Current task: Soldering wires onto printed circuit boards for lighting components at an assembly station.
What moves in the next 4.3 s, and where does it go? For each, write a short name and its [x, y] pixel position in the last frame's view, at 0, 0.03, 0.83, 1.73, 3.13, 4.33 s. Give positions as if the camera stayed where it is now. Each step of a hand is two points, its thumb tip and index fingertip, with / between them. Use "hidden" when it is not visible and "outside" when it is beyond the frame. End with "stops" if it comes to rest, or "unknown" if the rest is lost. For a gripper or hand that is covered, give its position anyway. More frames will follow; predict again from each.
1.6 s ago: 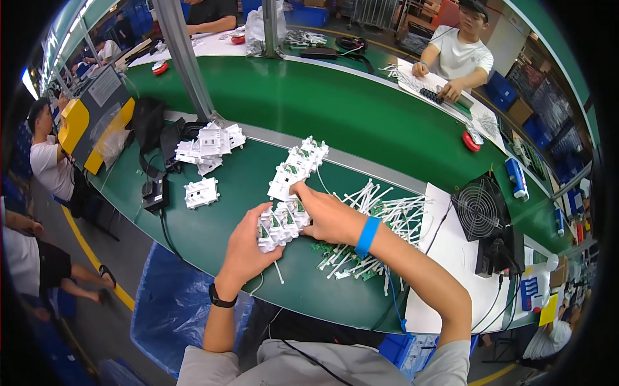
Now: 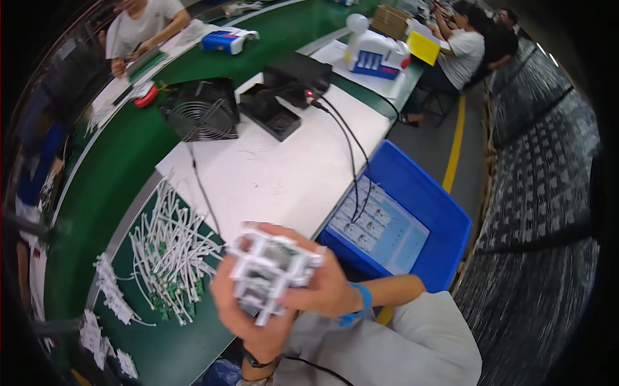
stack of white plastic modules with circuit boards: [271, 272] [298, 268] [377, 245] [353, 252] [331, 263] [332, 261]
white plastic module with circuit board and wire: hidden hidden [404, 252] [384, 259] [403, 216] [389, 211]
left hand: [288, 283]/[225, 264] [307, 281]/[251, 257] [385, 254]/[376, 218] [367, 260]/[353, 233] [346, 270]/[329, 244] [348, 269]/[331, 242]
right hand: [273, 301]/[250, 224] [293, 296]/[278, 222] [398, 249]/[396, 249] [395, 249]/[396, 251] [407, 214]/[411, 215] [386, 211]/[389, 210]

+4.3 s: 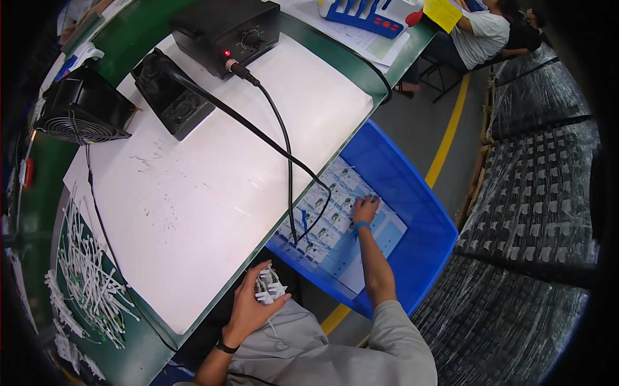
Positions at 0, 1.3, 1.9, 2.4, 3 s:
right hand: [360, 198]/[365, 196] [359, 198]/[365, 192] [360, 193]/[364, 189] [365, 183]/[367, 180] [362, 181]/[364, 178]

